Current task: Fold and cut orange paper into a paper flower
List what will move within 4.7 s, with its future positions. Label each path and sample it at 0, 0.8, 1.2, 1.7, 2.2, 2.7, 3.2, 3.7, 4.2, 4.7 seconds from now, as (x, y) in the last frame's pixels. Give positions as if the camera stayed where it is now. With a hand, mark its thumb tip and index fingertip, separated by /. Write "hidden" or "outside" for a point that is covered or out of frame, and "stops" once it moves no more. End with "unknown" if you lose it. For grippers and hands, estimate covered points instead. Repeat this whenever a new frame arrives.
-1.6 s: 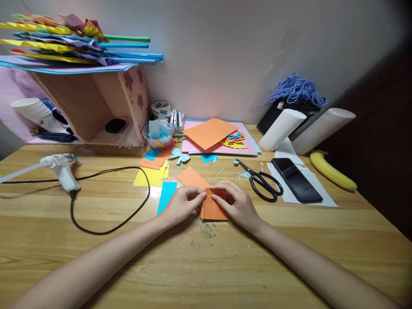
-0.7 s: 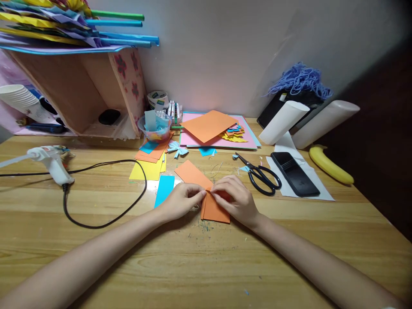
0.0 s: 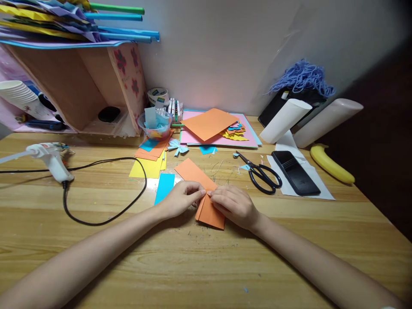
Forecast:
folded orange paper: (211, 211) (206, 206) (210, 204) (210, 203) (210, 202) (208, 201) stops
left hand: (208, 192)/(201, 202) (204, 187)/(199, 196) (206, 191)/(200, 200) (207, 187)/(203, 198) (209, 189)/(205, 195) (209, 187)/(204, 193) (208, 187)/(203, 192) stops
right hand: (216, 201)/(208, 204) (216, 193)/(213, 190) (211, 190)/(212, 197) (212, 188)/(214, 196) (213, 188)/(212, 197) (211, 188)/(212, 193) (212, 189)/(216, 194) (213, 193)/(216, 197) (211, 194)/(213, 194) (210, 193)/(211, 191)

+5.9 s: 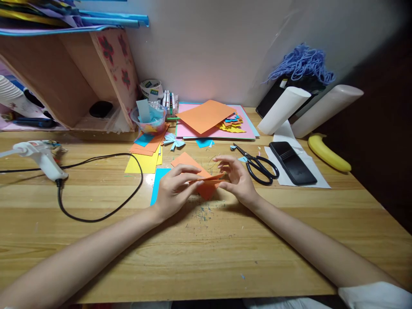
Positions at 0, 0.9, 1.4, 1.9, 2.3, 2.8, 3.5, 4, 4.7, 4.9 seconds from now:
folded orange paper: (211, 178) (211, 171) (211, 171) (210, 170) (208, 170) (206, 165) (201, 169) stops
left hand: (199, 182)/(203, 181) (205, 182)/(209, 197) (206, 179)/(208, 190) (207, 185)/(209, 194) (209, 188)/(210, 194) (206, 182)/(206, 189) stops
right hand: (215, 182)/(215, 163) (214, 188)/(207, 188) (210, 189)/(207, 188) (210, 188)/(209, 188) (211, 185)/(211, 186) (214, 176)/(219, 161) (213, 176)/(215, 166) (210, 177)/(214, 179) (207, 182)/(207, 180) (208, 182)/(207, 180)

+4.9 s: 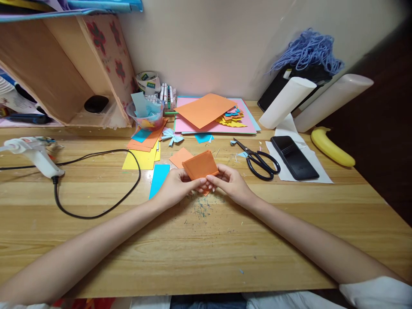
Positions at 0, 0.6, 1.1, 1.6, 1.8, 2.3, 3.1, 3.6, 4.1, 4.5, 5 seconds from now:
folded orange paper: (200, 166) (201, 167) (201, 166) (201, 165) (201, 165) (200, 166) (199, 168) (198, 170) (205, 163) (206, 169) (205, 176)
left hand: (207, 180)/(208, 183) (206, 180)/(205, 182) (206, 179)/(205, 184) (207, 179)/(205, 185) (206, 179)/(204, 184) (206, 179)/(203, 185) (206, 180)/(202, 186) (207, 184)/(205, 183) (205, 177)/(205, 181) (206, 181)/(205, 189) (206, 187)/(202, 195)
right hand: (207, 178)/(206, 176) (211, 172)/(212, 179) (212, 172)/(213, 179) (206, 179)/(206, 178) (207, 178)/(207, 179) (211, 173)/(215, 185) (208, 177)/(212, 187) (206, 183)/(213, 186) (212, 173)/(216, 178) (205, 184)/(206, 180) (205, 188)/(208, 188)

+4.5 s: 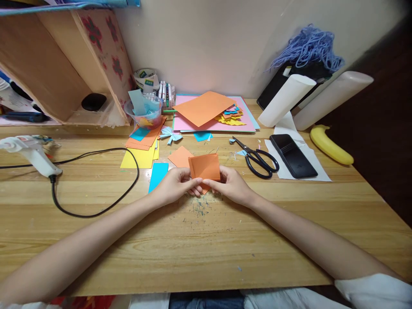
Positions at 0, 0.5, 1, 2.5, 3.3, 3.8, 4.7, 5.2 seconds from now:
folded orange paper: (205, 167) (204, 175) (205, 175) (205, 168) (207, 174) (209, 178) (206, 172) (201, 161)
left hand: (205, 180)/(203, 187) (204, 186)/(201, 193) (204, 187)/(202, 195) (197, 172)/(196, 182) (197, 173)/(198, 180) (198, 173)/(198, 167) (197, 178)/(196, 181) (182, 165)/(181, 167)
right hand: (203, 182)/(204, 179) (204, 186)/(207, 187) (204, 189)/(205, 194) (224, 164)/(222, 175) (220, 168)/(216, 173) (209, 188)/(205, 180) (211, 174)/(212, 177) (221, 158)/(217, 156)

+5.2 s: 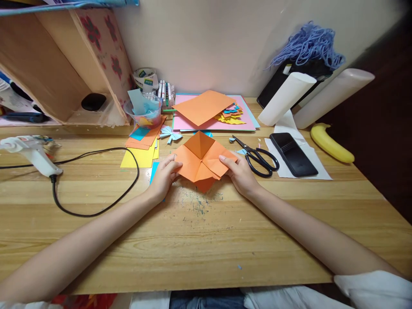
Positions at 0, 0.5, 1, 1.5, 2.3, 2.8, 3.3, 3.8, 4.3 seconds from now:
folded orange paper: (201, 160) (199, 160) (203, 165) (200, 168) (200, 174) (200, 174) (200, 175) (216, 157) (198, 166)
left hand: (182, 164)/(180, 166) (174, 159)/(179, 152) (179, 155)/(187, 152) (195, 167)/(193, 157) (200, 175)/(195, 162) (201, 174)/(195, 160) (203, 175)/(196, 163) (189, 171)/(207, 182) (203, 179)/(199, 177)
right hand: (220, 157)/(217, 155) (222, 154)/(217, 155) (215, 166)/(208, 163) (212, 172)/(210, 167) (209, 179)/(206, 174) (209, 177)/(207, 172) (209, 178)/(205, 172) (237, 165)/(225, 160) (214, 188)/(199, 175)

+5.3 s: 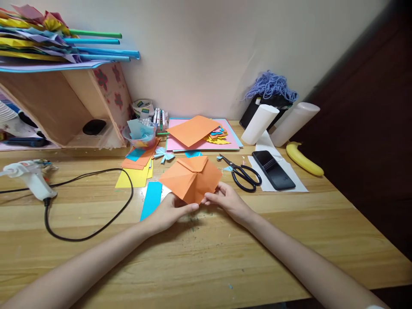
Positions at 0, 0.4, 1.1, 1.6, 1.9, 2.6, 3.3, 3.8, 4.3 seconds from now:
folded orange paper: (192, 178) (178, 172) (175, 165) (177, 167) (180, 169) (180, 170) (181, 170) stops
black scissors: (241, 173) (239, 173) (224, 193) (218, 208) stops
left hand: (197, 205)/(198, 196) (187, 187)/(189, 192) (176, 176)/(178, 178) (180, 180)/(180, 184) (183, 183)/(182, 187) (185, 185)/(184, 188) (185, 185)/(184, 187) (183, 184)/(183, 187) (183, 185)/(188, 198)
right hand: (206, 196)/(203, 188) (238, 173)/(241, 169) (236, 179)/(216, 196) (229, 187)/(209, 221) (227, 188)/(208, 220) (222, 195)/(210, 220) (224, 194)/(212, 218) (223, 196)/(212, 216) (229, 189)/(211, 217)

